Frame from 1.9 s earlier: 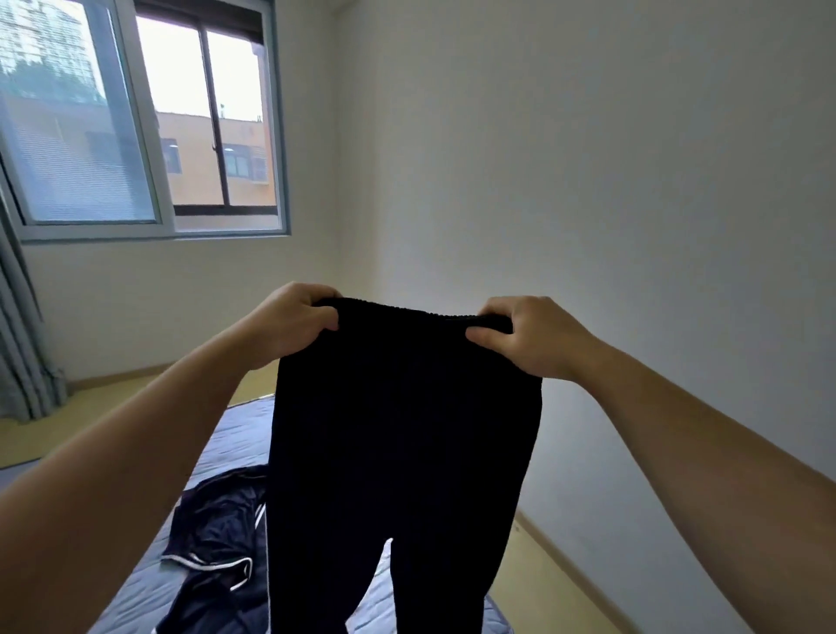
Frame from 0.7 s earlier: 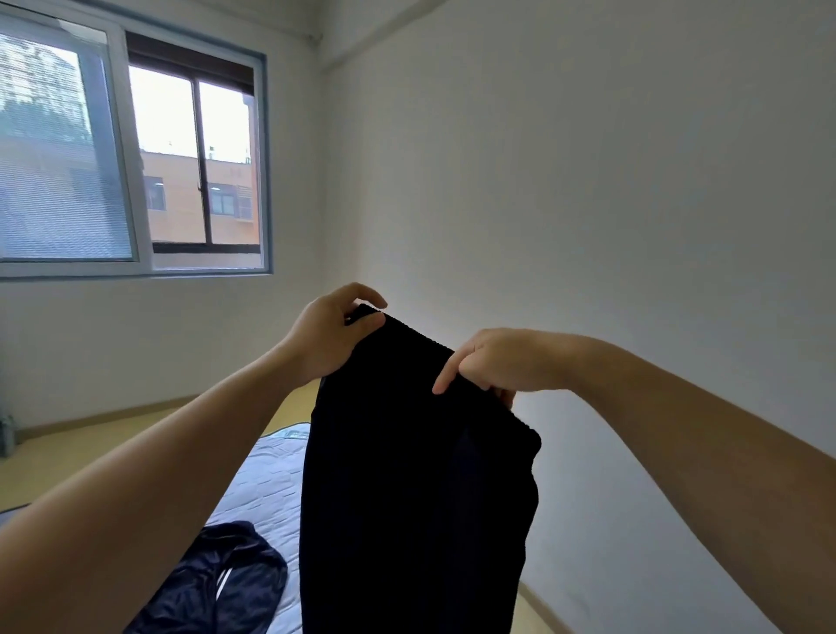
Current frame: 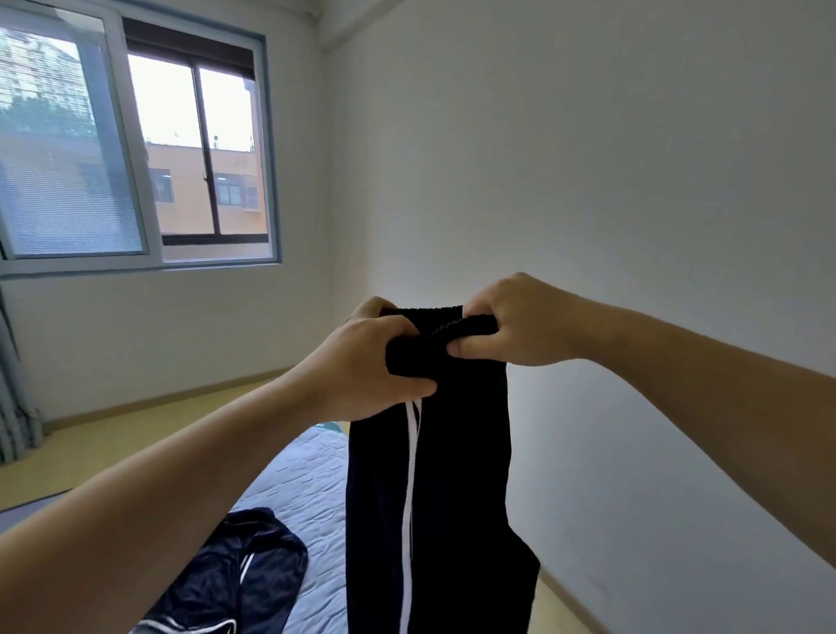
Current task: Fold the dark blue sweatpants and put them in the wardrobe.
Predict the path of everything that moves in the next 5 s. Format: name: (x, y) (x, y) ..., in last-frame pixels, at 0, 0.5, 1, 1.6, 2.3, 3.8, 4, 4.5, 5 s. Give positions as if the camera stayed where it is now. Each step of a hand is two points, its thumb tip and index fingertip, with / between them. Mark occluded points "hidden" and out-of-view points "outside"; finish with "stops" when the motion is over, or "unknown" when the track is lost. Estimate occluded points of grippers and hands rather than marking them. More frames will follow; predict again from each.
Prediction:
dark blue sweatpants with white stripes: (434, 484) (410, 461) (364, 472) (348, 439) (362, 405) outside outside outside outside
left hand: (435, 387)/(427, 354) (401, 320)/(401, 297) (353, 337)/(356, 321) (340, 312)/(339, 332) (314, 287)/(308, 280) outside outside outside outside
right hand: (449, 347)/(489, 347) (444, 332)/(457, 305) (395, 345)/(405, 327) (387, 329)/(390, 341) (351, 291)/(343, 285) outside outside outside outside

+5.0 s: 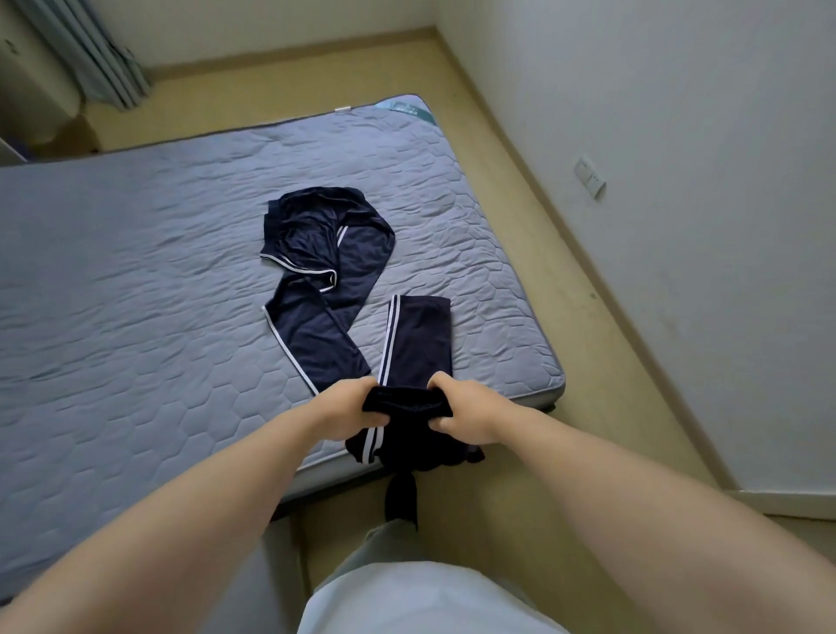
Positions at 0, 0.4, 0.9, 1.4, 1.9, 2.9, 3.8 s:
dark blue sweatpants with white stripes: (418, 392) (414, 353) (417, 365) (416, 373) (415, 367) (430, 350) (417, 364)
left hand: (383, 420)/(375, 406) (397, 345)/(387, 343) (403, 302)/(394, 299) (409, 303)/(400, 299) (397, 326)/(385, 315) (437, 344)/(409, 316) (379, 365)/(362, 365)
right hand: (431, 422)/(431, 394) (427, 349)/(428, 337) (421, 308)/(425, 297) (420, 303)/(423, 298) (427, 312)/(420, 306) (415, 300)/(419, 289) (392, 406)/(392, 385)

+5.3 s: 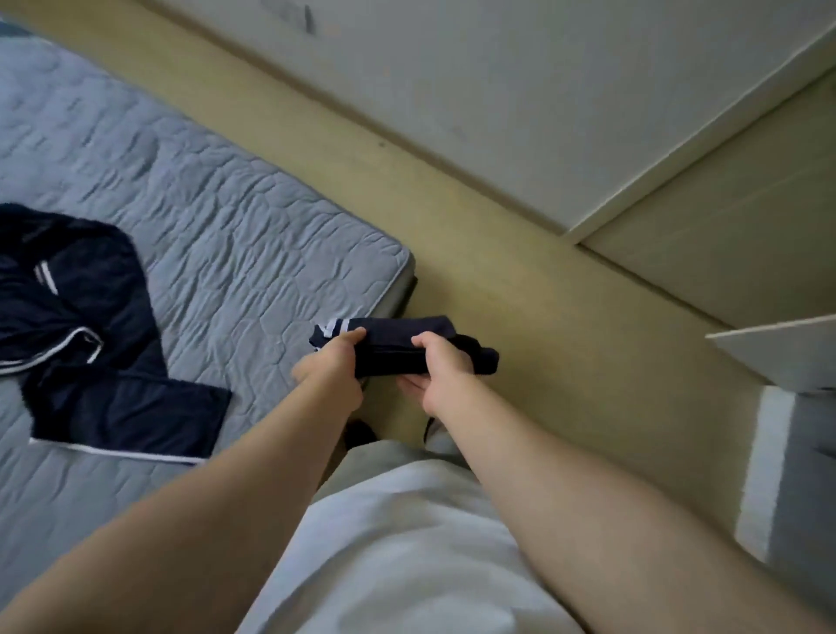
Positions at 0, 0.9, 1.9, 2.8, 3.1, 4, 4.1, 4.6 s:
dark blue sweatpants with white stripes: (398, 346) outside hidden hidden hidden hidden hidden hidden
left hand: (372, 328)/(342, 349) outside unknown
right hand: (408, 344)/(418, 347) outside unknown

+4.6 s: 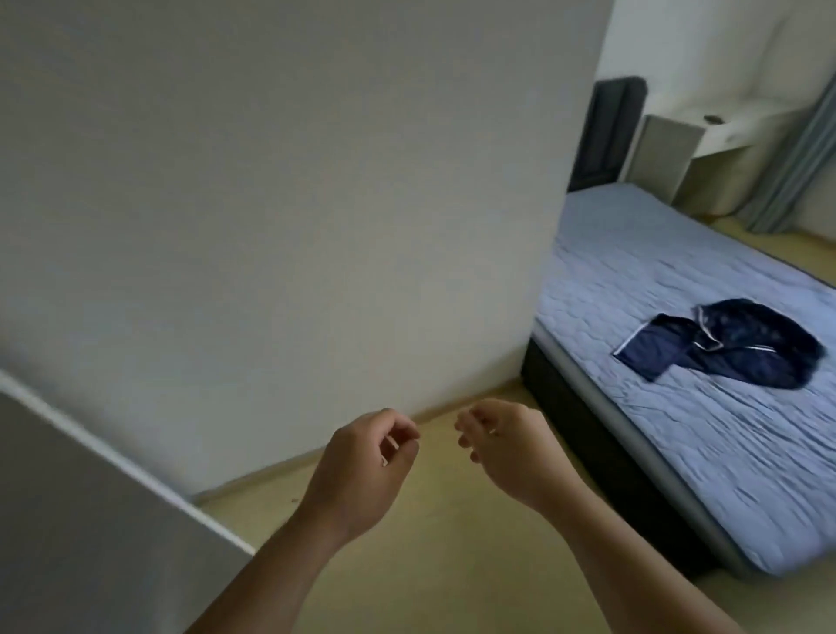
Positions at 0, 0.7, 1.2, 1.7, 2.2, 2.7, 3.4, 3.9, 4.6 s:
dark blue sweatpants with white stripes: (725, 342) (725, 342) (725, 342) (725, 342) (725, 342) (711, 343) (707, 310) (735, 327) (758, 298)
left hand: (414, 445)/(419, 448) (687, 326)/(692, 324) (698, 288)/(702, 287) (666, 323)/(671, 325) (624, 352)/(631, 363) (648, 334)/(651, 335) (719, 234)/(710, 244) (767, 252)/(784, 254) (805, 162)/(787, 192)
right hand: (460, 414)/(459, 438) (732, 329)/(724, 350) (750, 308)/(743, 319) (712, 319)/(711, 326) (677, 348)/(677, 358) (673, 346)/(670, 357) (739, 251)/(744, 239) (814, 211)/(800, 213) (823, 220)/(821, 215)

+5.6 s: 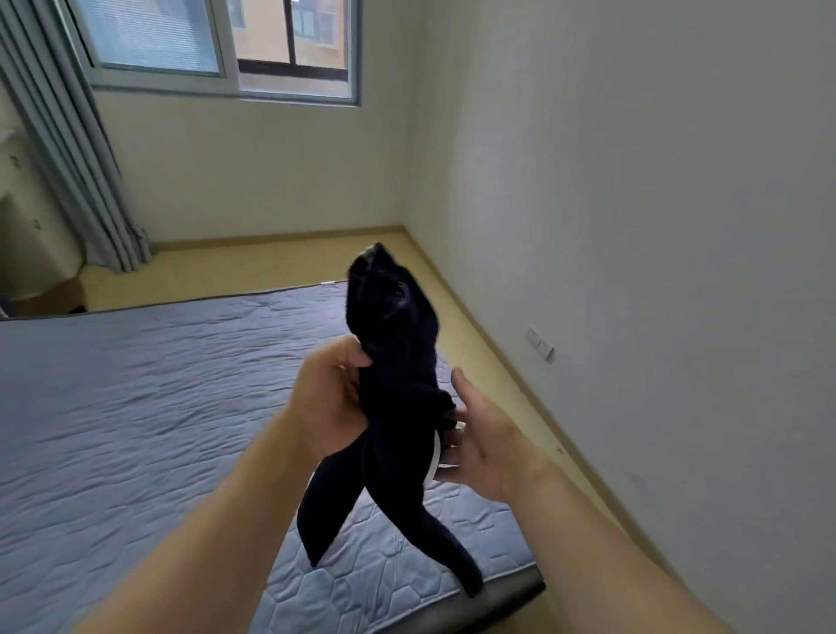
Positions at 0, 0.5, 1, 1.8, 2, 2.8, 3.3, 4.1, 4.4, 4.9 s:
dark blue sweatpants with white stripes: (392, 412) (411, 454) (396, 427) (378, 404) (379, 389) (441, 332) (432, 327) (386, 335) (396, 332) (446, 330)
left hand: (375, 363)/(386, 370) (428, 407)/(404, 336) (414, 332)/(368, 326) (404, 256)/(367, 231) (365, 220)/(345, 202) (354, 188)/(342, 182) (378, 137)/(362, 153) (369, 131)/(359, 128) (344, 156)/(365, 163) (413, 182)/(416, 180)

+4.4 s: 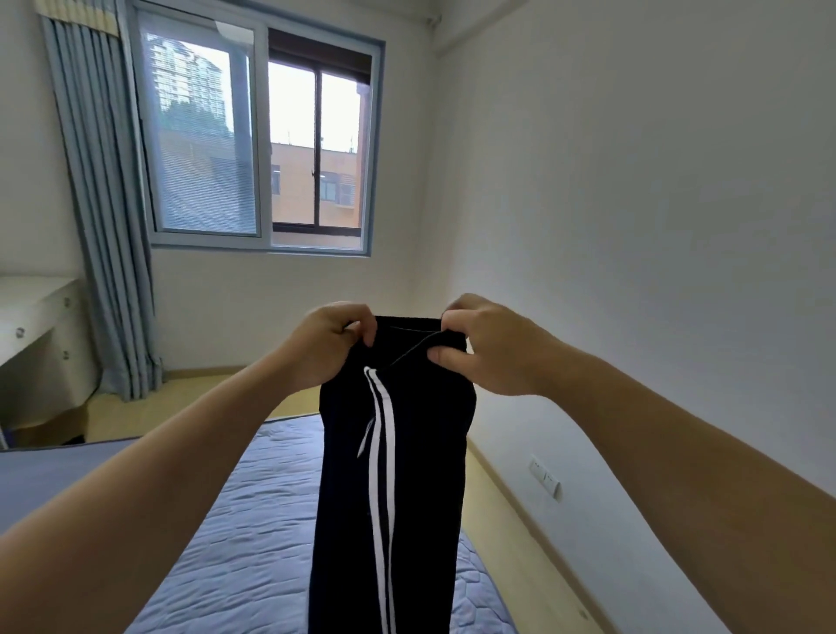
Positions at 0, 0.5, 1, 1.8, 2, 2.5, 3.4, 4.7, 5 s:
dark blue sweatpants with white stripes: (392, 471) (438, 468) (402, 448) (486, 459) (505, 458) (457, 421) (415, 584) outside outside
left hand: (356, 333)/(372, 341) (406, 357)/(408, 351) (374, 331)/(390, 319) (439, 373)/(456, 364) (454, 390)/(472, 392) (418, 318)/(424, 309) outside outside outside
right hand: (426, 352)/(438, 351) (445, 337)/(472, 344) (438, 334)/(469, 348) (531, 385)/(499, 387) (534, 394)/(510, 400) (474, 315)/(465, 315) outside/(452, 631) outside outside

